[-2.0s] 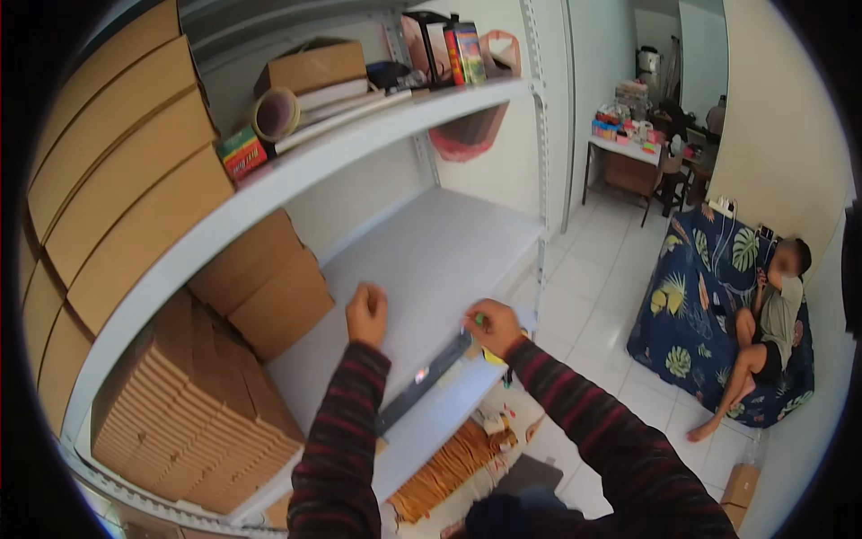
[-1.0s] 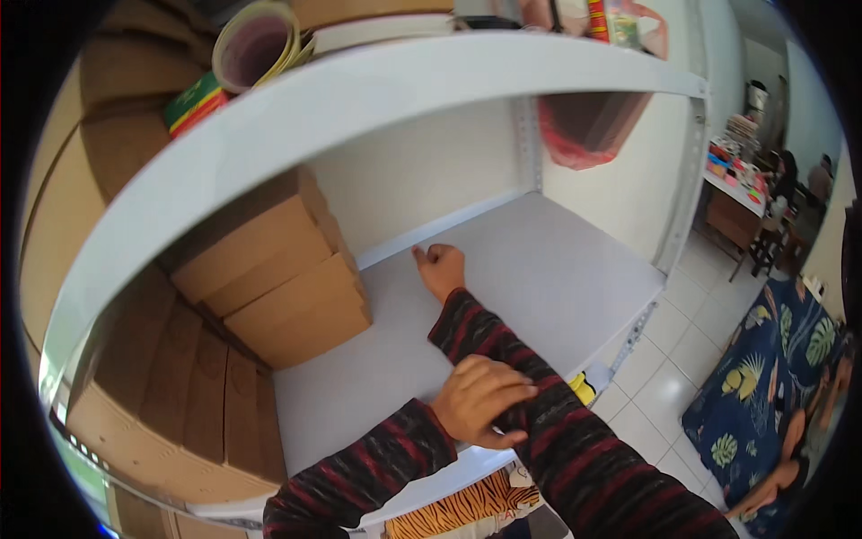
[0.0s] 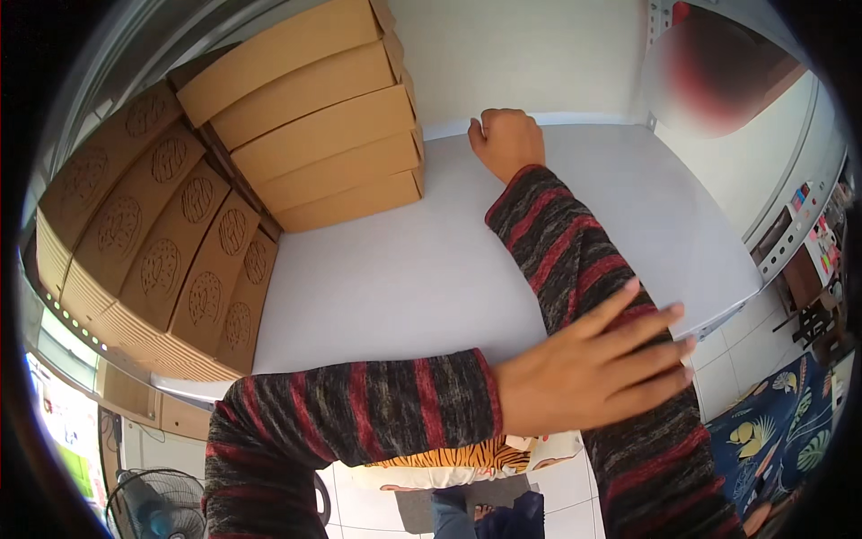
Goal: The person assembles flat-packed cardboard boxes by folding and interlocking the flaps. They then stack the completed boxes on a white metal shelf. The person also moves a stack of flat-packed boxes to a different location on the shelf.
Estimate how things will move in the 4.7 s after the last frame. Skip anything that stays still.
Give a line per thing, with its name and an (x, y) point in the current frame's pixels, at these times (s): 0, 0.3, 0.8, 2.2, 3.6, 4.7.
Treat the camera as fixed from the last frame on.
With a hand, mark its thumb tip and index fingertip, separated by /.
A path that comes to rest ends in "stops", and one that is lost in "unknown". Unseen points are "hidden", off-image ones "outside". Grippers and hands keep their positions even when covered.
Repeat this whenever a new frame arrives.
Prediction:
left hand: (638, 398)/(684, 377) (646, 389)/(684, 370) (640, 373)/(669, 354) (636, 387)/(671, 374) (636, 392)/(675, 378) unknown
right hand: (476, 124)/(490, 135) (469, 116)/(479, 124) (446, 111)/(457, 118) (400, 107)/(418, 49) (397, 126)/(397, 43) (400, 138)/(390, 104)

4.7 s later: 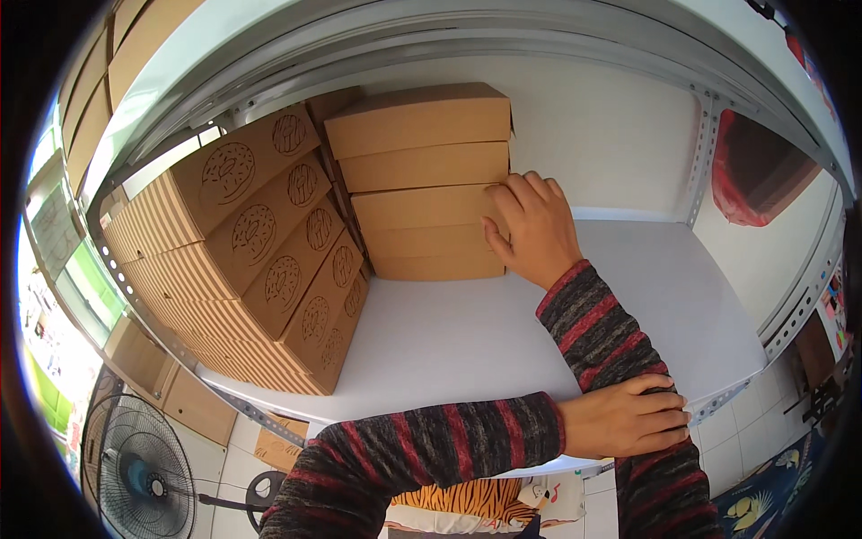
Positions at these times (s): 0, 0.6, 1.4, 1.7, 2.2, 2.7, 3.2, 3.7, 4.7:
right hand: (498, 223)/(496, 194) (523, 195)/(542, 208) (539, 276)/(545, 269) (519, 294)/(527, 286) (534, 288)/(545, 282) (529, 294)/(541, 289) (522, 297)/(536, 303) (504, 294)/(516, 312) (259, 362)/(260, 352)

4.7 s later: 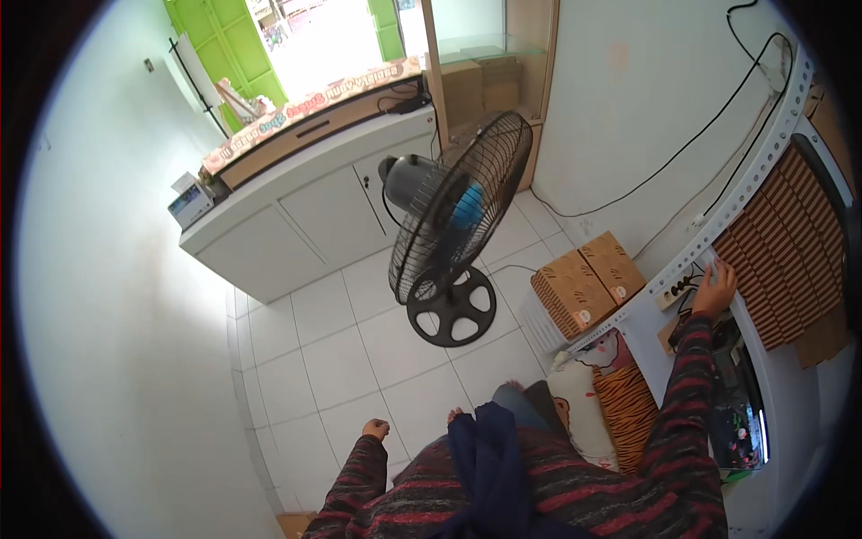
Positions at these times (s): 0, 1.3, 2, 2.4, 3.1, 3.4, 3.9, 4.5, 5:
left hand: (387, 423)/(386, 424) (407, 415)/(407, 414) (395, 434)/(396, 435) (398, 442)/(398, 443) (453, 435)/(448, 439) (459, 435)/(452, 435) (423, 482)/(417, 483) (452, 459)/(446, 457) (357, 475)/(356, 477)
right hand: (710, 264)/(717, 261) (713, 270)/(720, 265) (711, 267)/(717, 263) (710, 267)/(716, 263) (652, 370)/(659, 350) (607, 467)/(608, 464) (610, 454)/(614, 454) (592, 462)/(594, 463) (463, 431)/(469, 425)

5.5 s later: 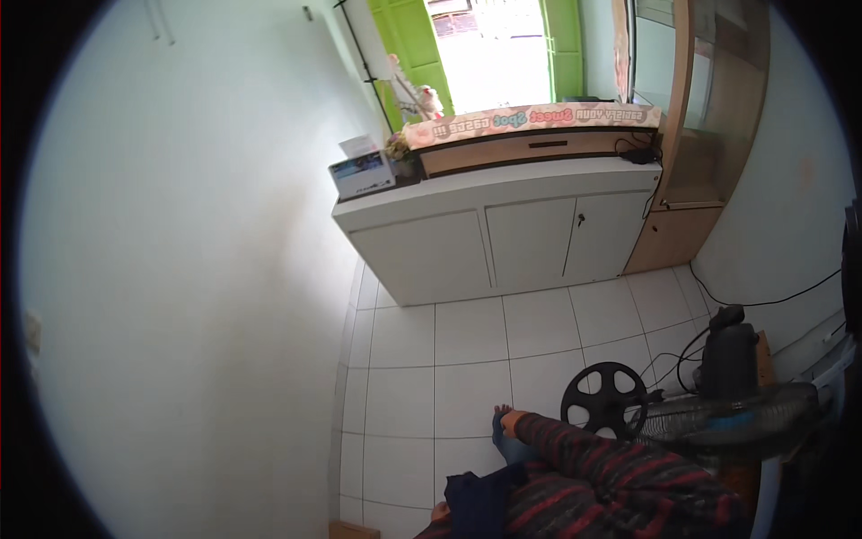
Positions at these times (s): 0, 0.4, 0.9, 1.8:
left hand: (460, 499)/(458, 500) (437, 408)/(437, 412) (431, 298)/(429, 301) (658, 143)/(663, 137)
right hand: (508, 431)/(509, 426) (567, 357)/(572, 359) (557, 406)/(557, 410) (668, 253)/(667, 260)

